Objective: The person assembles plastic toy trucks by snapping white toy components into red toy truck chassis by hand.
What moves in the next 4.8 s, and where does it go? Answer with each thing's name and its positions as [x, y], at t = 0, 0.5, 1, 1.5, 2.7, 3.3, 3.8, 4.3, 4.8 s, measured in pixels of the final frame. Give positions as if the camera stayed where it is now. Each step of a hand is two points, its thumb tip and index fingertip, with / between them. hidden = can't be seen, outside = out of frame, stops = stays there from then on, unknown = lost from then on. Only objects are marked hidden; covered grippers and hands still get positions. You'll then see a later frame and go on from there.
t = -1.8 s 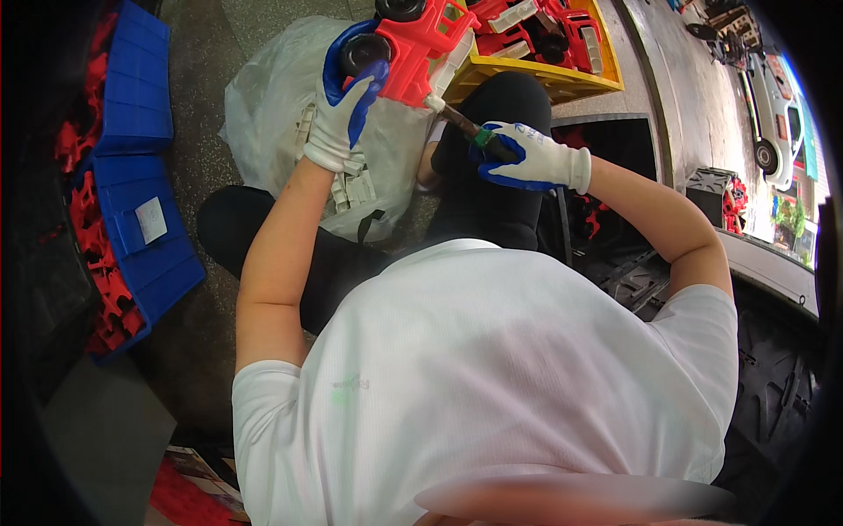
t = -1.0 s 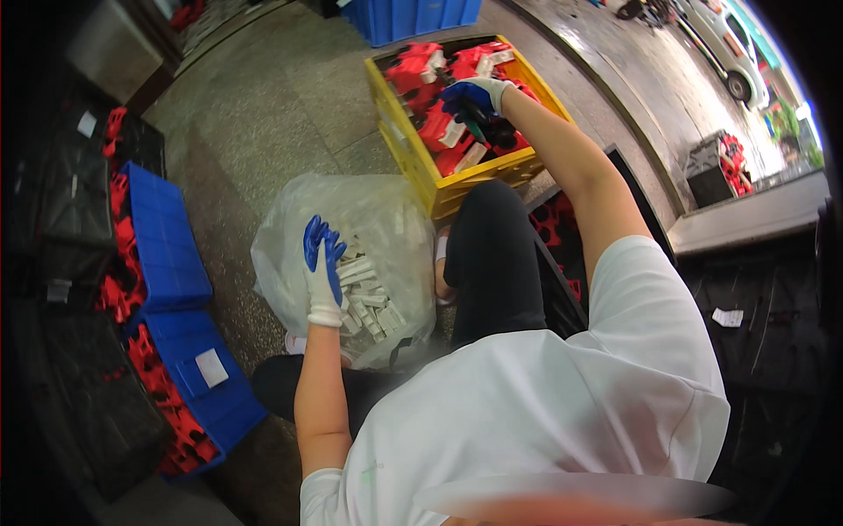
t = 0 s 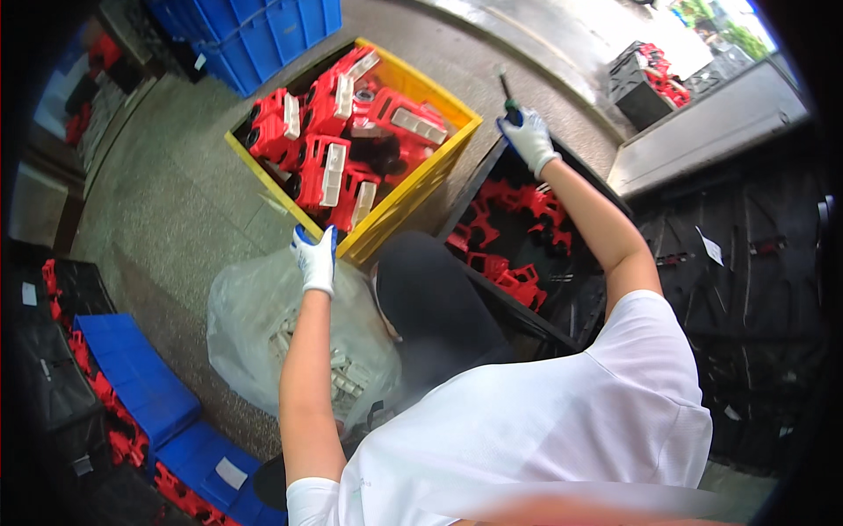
dark-handled pliers: [510, 103] [444, 98] [433, 83] [426, 90] [374, 123] [383, 188] [371, 195] stops
yellow crate of toy trucks: [350, 147] [341, 156] [339, 147] [332, 159] [380, 111] stops
red toy truck chassis: hidden hidden hidden hidden hidden hidden hidden [529, 228] [294, 406]
left hand: [329, 228]/[295, 229] [314, 237]/[295, 227] [291, 210]/[278, 199] [293, 223]/[282, 219] [261, 219]/[253, 190] [259, 404]/[246, 389] [270, 409]/[261, 394] [285, 392]/[274, 373] [302, 422]/[237, 406]
right hand: [491, 120]/[499, 109] [443, 113]/[447, 104] [429, 99]/[436, 97] [426, 103]/[435, 104] [372, 139]/[371, 132] [382, 195]/[389, 184] [500, 285]/[490, 260] [538, 212]/[535, 192] [326, 364]/[273, 354]

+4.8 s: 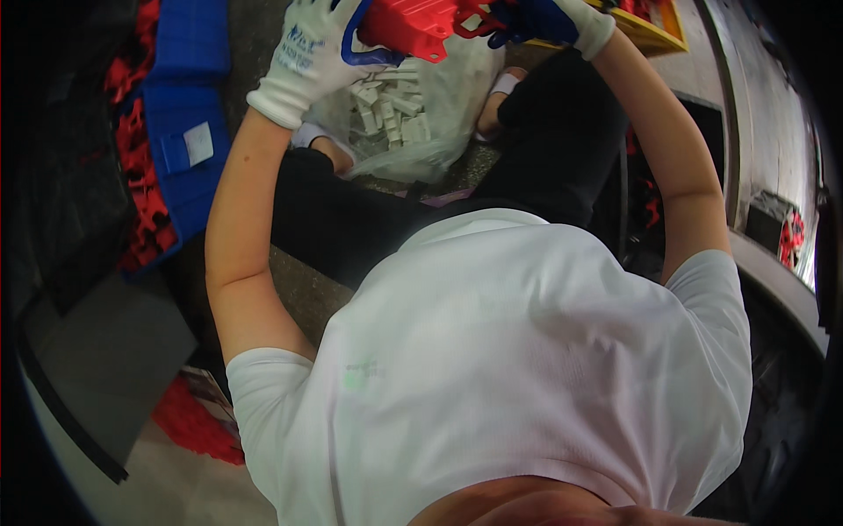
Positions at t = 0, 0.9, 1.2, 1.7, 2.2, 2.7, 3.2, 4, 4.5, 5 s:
clear plastic bag of white parts: [402, 105] [402, 105] [402, 105] [402, 105] [409, 63] [406, 93] [370, 71] [365, 60] stops
red toy truck chassis: [421, 24] [271, 12] [239, 16] [348, 82] [348, 83] [315, 111] [382, 96] [346, 45] [291, 39] [333, 121]
left hand: [401, 50]/outside [233, 10]/outside [181, 48]/[183, 27] [347, 85]/[344, 44] [340, 86]/[342, 50] [307, 107]/[303, 81] [372, 86]/[368, 71] [325, 58]/[339, 36] [276, 35]/[259, 25] [293, 125]/[305, 87]
right hand: [497, 26]/outside [452, 68]/[458, 76] [383, 45]/[401, 49] [343, 41]/[313, 17] [394, 1]/outside [439, 51]/[438, 47] outside [383, 37]/[376, 23] [378, 45]/[395, 53] [378, 81]/[382, 81]

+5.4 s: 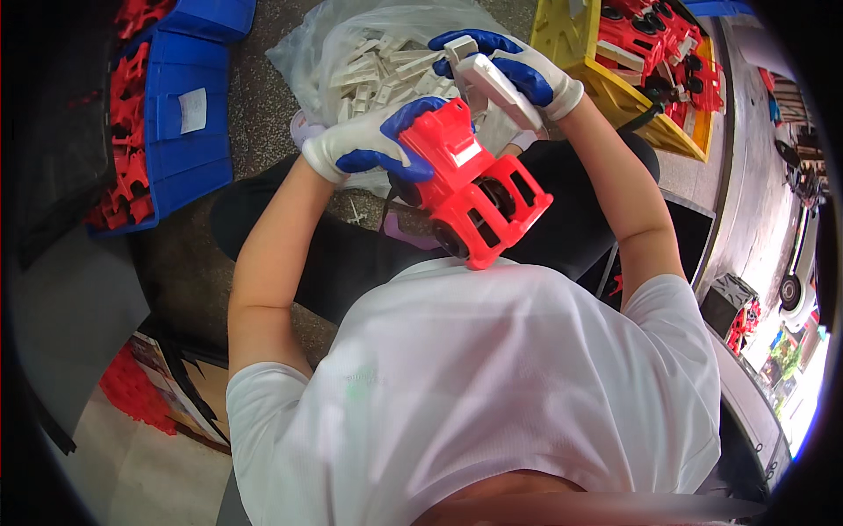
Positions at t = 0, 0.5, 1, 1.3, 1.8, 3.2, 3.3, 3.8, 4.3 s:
red toy truck chassis: [472, 181] [446, 149] [461, 132] [404, 108] [434, 121] [450, 111] [449, 115] [450, 133] [442, 115]
white plastic toy ladder: [490, 82] [453, 62] hidden hidden hidden [454, 70] [452, 71] [458, 83] [454, 103]
left hand: [423, 182]/[457, 120] [425, 140]/[435, 95] [422, 124]/[432, 71] [334, 96]/[373, 67] [372, 99]/[394, 77] [436, 109]/[422, 66] [438, 113]/[427, 71] [445, 118]/[448, 94] [437, 143]/[451, 71]
right hand: [473, 62]/[441, 48] [460, 57]/[455, 39] [450, 70]/[442, 44] [459, 53]/[460, 23] [438, 104]/[420, 75] [473, 70]/[466, 60] [469, 74]/[464, 62] [476, 89]/[473, 63] [471, 126]/[473, 78]

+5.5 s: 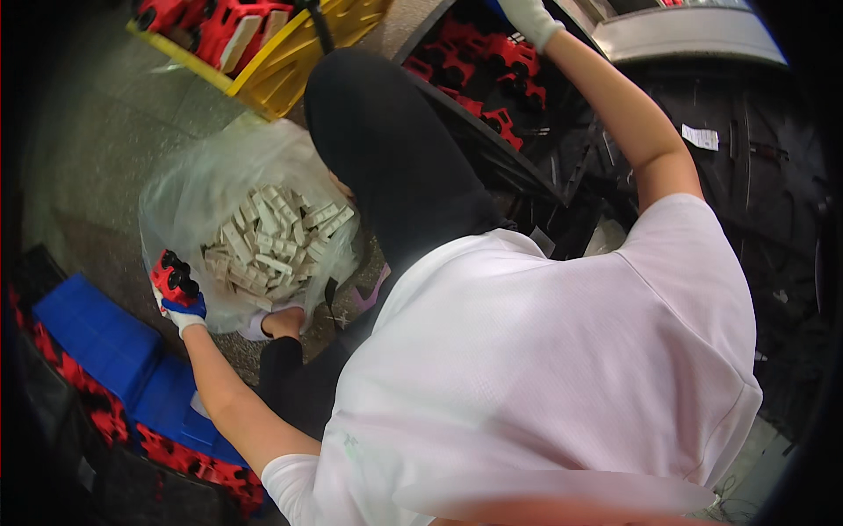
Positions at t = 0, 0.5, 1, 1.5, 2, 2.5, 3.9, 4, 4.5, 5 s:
red toy truck chassis: [175, 280] [162, 243] stops
red toy truck chassis: hidden hidden outside [197, 277] [180, 295] [232, 283] [276, 302] [275, 302] [245, 304] [248, 296]
white plastic toy ladder: [159, 295] hidden hidden hidden hidden hidden [154, 326] stops
white plastic toy ladder: hidden hidden hidden hidden hidden [225, 180] [245, 250] [243, 249] [240, 300] [233, 287]
left hand: [170, 278]/[173, 262] [169, 272]/[173, 261] [230, 248]/[242, 234] [159, 332]/[164, 283] [180, 308]/[160, 301] [220, 306]/[195, 286] [269, 312]/[243, 284] [268, 312]/[244, 284] [272, 308]/[207, 287] [274, 303]/[214, 284]
right hand: outside [455, 78]/[483, 66] [532, 26]/outside [196, 290]/[153, 285] [286, 182]/[299, 166] [244, 193]/[242, 179] [270, 249]/[241, 242] [267, 246]/[240, 236] [272, 296]/[215, 280] [271, 277]/[217, 265]

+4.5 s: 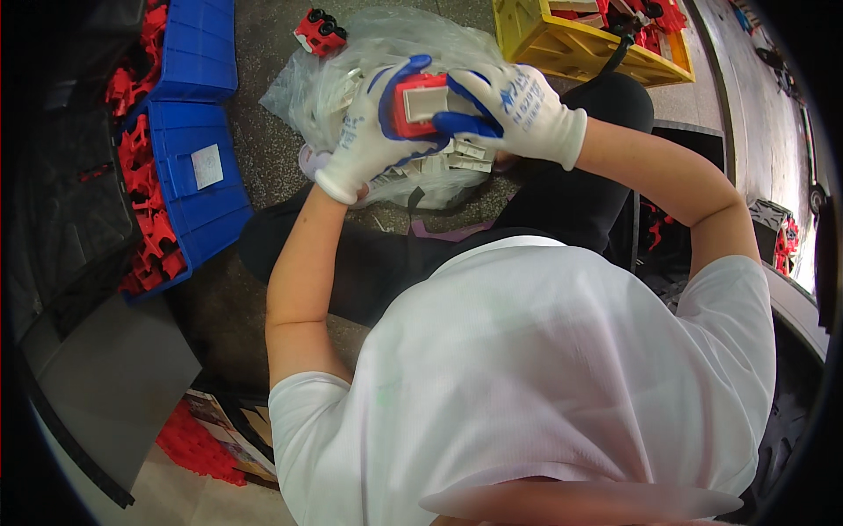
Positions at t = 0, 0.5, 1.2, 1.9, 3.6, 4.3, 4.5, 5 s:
red toy truck chassis: [428, 109] [440, 107] [454, 116] [354, 81] hidden hidden [337, 58] [337, 58]
red toy truck chassis: hidden hidden hidden hidden [296, 82] [362, 93] [413, 128] [472, 141]
white plastic toy ladder: [429, 103] [440, 91] [446, 88] [332, 67] hidden hidden hidden [318, 70]
left hand: [431, 140]/[423, 65] [445, 136]/[430, 71] [444, 131]/[436, 80] [354, 84]/[361, 73] [248, 107]/[257, 84] [270, 116]/[287, 90] [342, 114]/[368, 72] [443, 136]/[450, 81]
right hand: [457, 129]/[445, 68] [470, 119]/[454, 65] [477, 108]/[462, 63] [696, 141]/[698, 137] [407, 29]/[414, 30] [414, 61]/[408, 62] [443, 30]/[423, 33] [471, 89]/[453, 78]

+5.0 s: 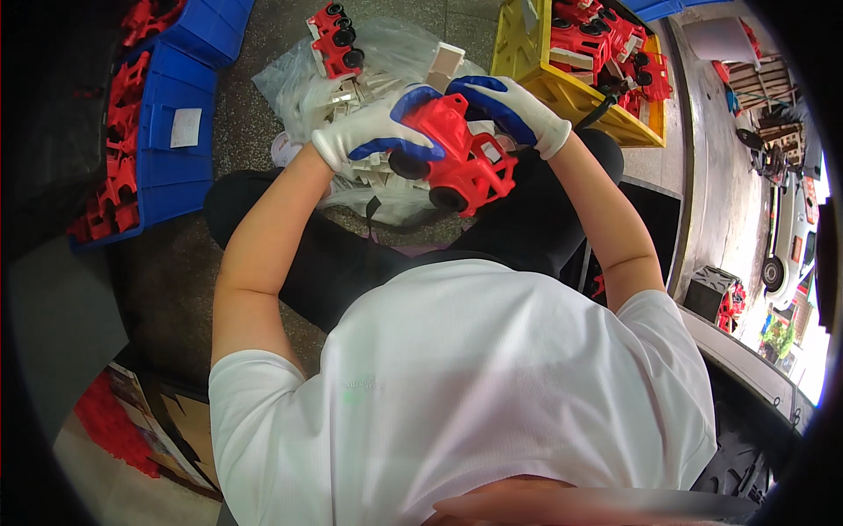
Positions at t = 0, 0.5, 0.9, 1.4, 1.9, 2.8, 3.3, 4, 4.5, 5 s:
red toy truck chassis: [454, 155] [449, 143] [446, 138] [451, 122] [464, 138] [431, 146] [439, 121] [421, 98] [387, 52] [430, 59]
white plastic toy ladder: [444, 68] [443, 62] [434, 56] [505, 91] [478, 101] [440, 102] [437, 130] [426, 68] hidden hidden
left hand: [430, 144]/[448, 97] [431, 150]/[427, 90] [437, 146]/[434, 85] [433, 124]/[422, 77] [438, 137]/[438, 91] [429, 137]/[431, 105] [421, 153]/[448, 90] [416, 121]/[402, 62] [388, 63]/[357, 45] [380, 93]/[383, 86]
right hand: [467, 108]/[452, 96] [449, 74]/[449, 79] [429, 73]/[426, 61] [492, 96]/[492, 74] [496, 105]/[490, 83] [459, 112]/[462, 93] [451, 159]/[457, 111] [440, 101]/[422, 47] [411, 42]/[416, 45] [639, 247]/[638, 248]

